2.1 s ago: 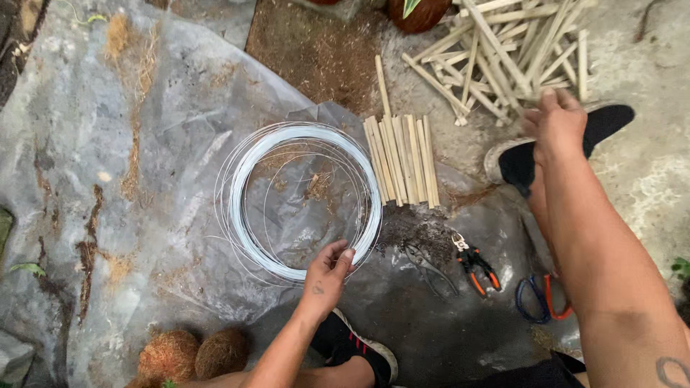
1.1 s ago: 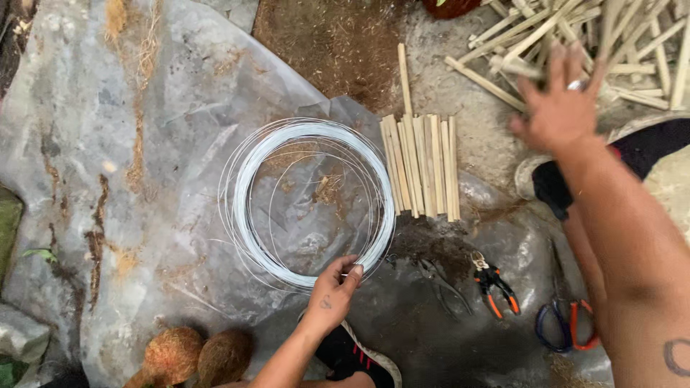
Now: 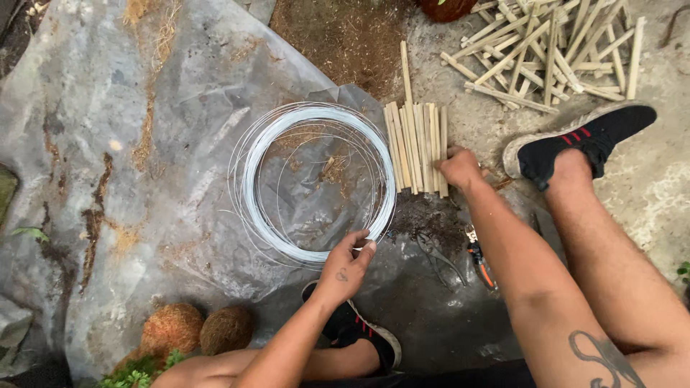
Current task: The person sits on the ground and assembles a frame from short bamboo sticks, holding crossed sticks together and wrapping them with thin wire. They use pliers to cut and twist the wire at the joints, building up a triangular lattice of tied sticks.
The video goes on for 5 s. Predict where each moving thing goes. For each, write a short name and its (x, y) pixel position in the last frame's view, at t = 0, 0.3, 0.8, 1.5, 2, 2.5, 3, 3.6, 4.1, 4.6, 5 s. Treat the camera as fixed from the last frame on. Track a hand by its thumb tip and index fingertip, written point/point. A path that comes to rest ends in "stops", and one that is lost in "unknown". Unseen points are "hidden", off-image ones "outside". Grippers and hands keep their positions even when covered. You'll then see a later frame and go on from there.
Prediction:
short bamboo stick: hidden hidden hidden hidden hidden (377, 249) (347, 254) (355, 264) (360, 247) stops
short bamboo stick: hidden hidden hidden hidden (446, 171) (412, 267) (414, 258) (409, 266) (399, 268) stops
pair of bamboo sticks: (441, 151) (441, 150) (496, 115) hidden hidden hidden hidden hidden hidden hidden hidden
left hand: (373, 246)/(368, 233) (373, 247)/(367, 234) (371, 248)/(366, 236) (378, 249)/(372, 235) (382, 243)/(375, 229) (382, 229)/(382, 214) (354, 222)/(356, 211) (367, 233)/(376, 228) (375, 239)/(379, 233) stops
right hand: (422, 157)/(435, 149) (427, 151)/(439, 147) (483, 123)/(493, 115) (415, 160)/(430, 151) (429, 165)/(424, 161) (397, 279)/(386, 268) (401, 260)/(397, 250) (406, 261)/(397, 263) (400, 265)/(394, 272) stops

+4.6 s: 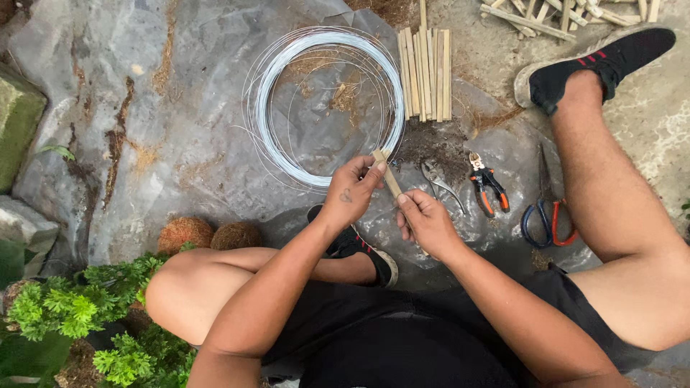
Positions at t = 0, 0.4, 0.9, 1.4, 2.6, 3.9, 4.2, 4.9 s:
short bamboo stick: (399, 197) (399, 198) (399, 199) (402, 204) (345, 165) (268, 145) (364, 205) (388, 255)
thin wire strand: hidden hidden hidden hidden (369, 152) (297, 104) (464, 75) (396, 213)
left hand: (383, 165)/(383, 165) (383, 165)/(382, 167) (382, 166)/(383, 169) (387, 168)/(385, 176) (319, 138)/(322, 141) (228, 123)/(234, 128) (347, 162)/(350, 162) (385, 210)/(383, 217)
right hand: (401, 198)/(395, 207) (400, 199)/(395, 208) (400, 200)/(393, 209) (403, 201)/(396, 210) (422, 180)/(415, 181) (373, 96)/(376, 91) (583, 53)/(563, 62) (422, 207)/(411, 206)

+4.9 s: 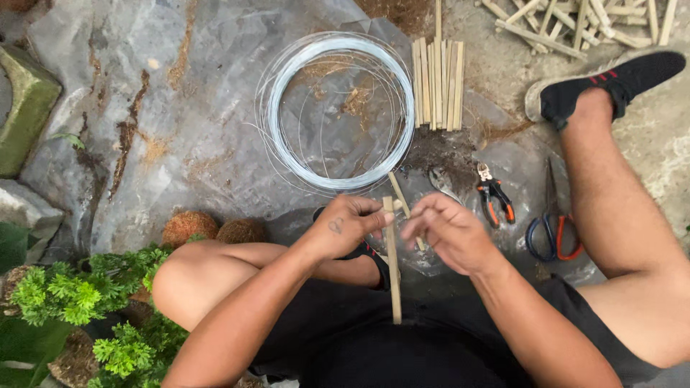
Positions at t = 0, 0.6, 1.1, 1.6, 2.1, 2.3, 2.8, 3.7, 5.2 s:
short bamboo stick: (392, 260) (397, 259) (398, 261) (398, 263) (400, 264) (399, 264) (401, 264) (390, 260) (380, 272)
left hand: (392, 215)/(389, 222) (401, 215)/(393, 224) (402, 217)/(398, 220) (402, 218)/(397, 224) (402, 221)/(400, 223) (401, 220)/(399, 221) (405, 220)/(402, 217) (402, 215)/(399, 215) (389, 219)/(384, 235)
right hand: (429, 214)/(418, 213) (416, 216)/(411, 218) (412, 217)/(412, 222) (412, 220)/(413, 225) (411, 222)/(412, 227) (409, 223)/(412, 229) (415, 224)/(413, 227) (409, 196)/(404, 189) (413, 234)/(402, 231)

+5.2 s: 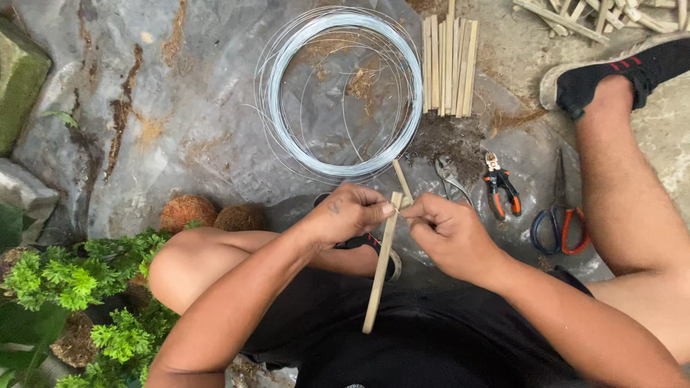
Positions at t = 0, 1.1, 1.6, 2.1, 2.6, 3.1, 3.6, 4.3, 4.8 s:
short bamboo stick: hidden hidden hidden hidden (341, 239) (342, 231) (345, 217) (348, 195) (344, 206)
short bamboo stick: (382, 262) (386, 275) (385, 266) (381, 265) (377, 247) (383, 224) (378, 181) (384, 182) (353, 184)
thin wire strand: (398, 210) (407, 217) (399, 212) (392, 210) (383, 190) (375, 176) (377, 180) (382, 181) (362, 158)
left hand: (392, 209)/(387, 224) (404, 225)/(401, 233) (397, 213)/(398, 222) (381, 205)/(387, 224) (376, 185)/(379, 202) (368, 169)/(380, 185) (370, 179)/(378, 180) (377, 182)/(379, 166) (355, 165)/(365, 154)
right hand: (416, 225)/(405, 222) (408, 211)/(406, 200) (411, 223)/(410, 218) (403, 228)/(398, 216) (390, 208)/(388, 199) (376, 185)/(383, 185) (381, 192)/(389, 188) (395, 182)/(385, 183) (429, 148)/(422, 146)

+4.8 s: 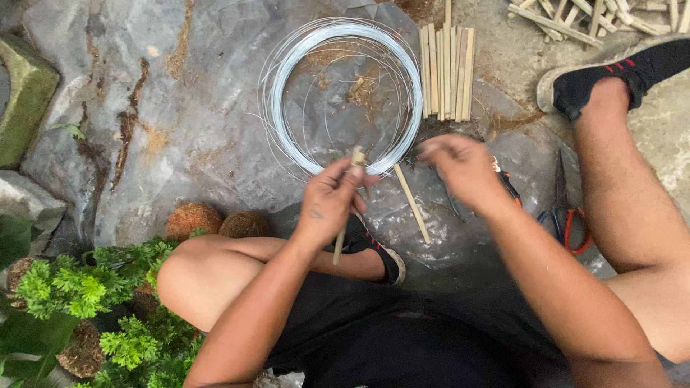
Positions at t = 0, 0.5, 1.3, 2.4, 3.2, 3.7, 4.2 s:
orange-handled wire cutters: (505, 181) (499, 182) (381, 209) (385, 199) (435, 171) (521, 187) (515, 187)
short bamboo stick: (347, 210) (335, 173) (347, 165) (347, 166) (326, 173) (348, 232) (360, 180)
short bamboo stick: (356, 189) (343, 200) (355, 188) (359, 194) (331, 184) (400, 225) (388, 194)
thin wire strand: (364, 163) (350, 150) (363, 156) (359, 162) hidden hidden hidden
left hand: (358, 170)/(367, 159) (338, 156)/(344, 143) (353, 166)/(351, 148) (356, 168)/(352, 150) (332, 153)/(330, 136) (365, 177)/(385, 182) (369, 172)/(385, 168)
right hand: (430, 152)/(423, 150) (474, 195)/(513, 175) (375, 231)/(363, 222) (372, 217)/(363, 208) (418, 194)/(418, 181) (467, 177)/(487, 177) (448, 193)/(456, 183)

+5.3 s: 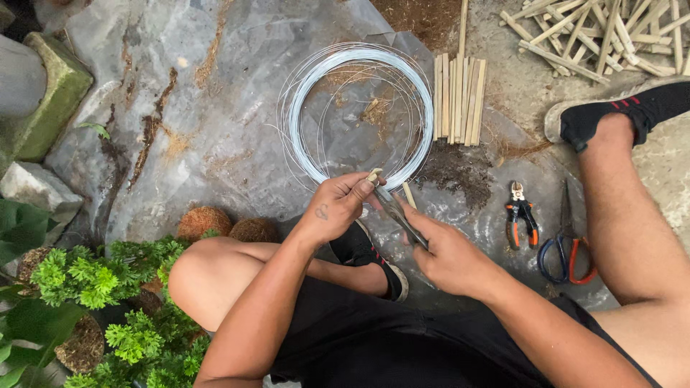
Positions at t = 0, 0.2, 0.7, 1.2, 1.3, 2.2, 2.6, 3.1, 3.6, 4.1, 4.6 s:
gray metal pliers: (397, 212) (398, 212) (404, 224) (406, 242) (409, 256) (393, 206) (394, 203) (394, 204) (397, 195) (424, 171) (427, 198)
short bamboo stick: (364, 188) (365, 188) (361, 196) (365, 200) (365, 200) (353, 214) (352, 213) (352, 214) (353, 207) (383, 147) (389, 150)
short bamboo stick: (377, 183) (378, 185) (380, 190) (392, 183) (396, 182) (384, 184) (382, 182) (381, 182) (384, 176) (409, 146) (418, 151)
left hand: (368, 182)/(383, 183) (371, 184)/(382, 181) (379, 201)/(385, 191) (378, 208)/(388, 196) (378, 205)/(388, 197) (368, 177)/(383, 179) (368, 177)/(384, 179) (367, 177)/(383, 181) (368, 169)/(384, 172) (388, 141)/(403, 149) (393, 145)/(414, 152)
right hand: (414, 248)/(395, 189) (405, 243)/(398, 194) (415, 251)/(401, 208) (410, 267)/(385, 268) (408, 265)/(380, 268) (414, 243)/(403, 186) (418, 239)/(407, 186) (418, 237)/(406, 189) (420, 233)/(407, 182) (444, 213)/(432, 171) (428, 222)/(413, 225)

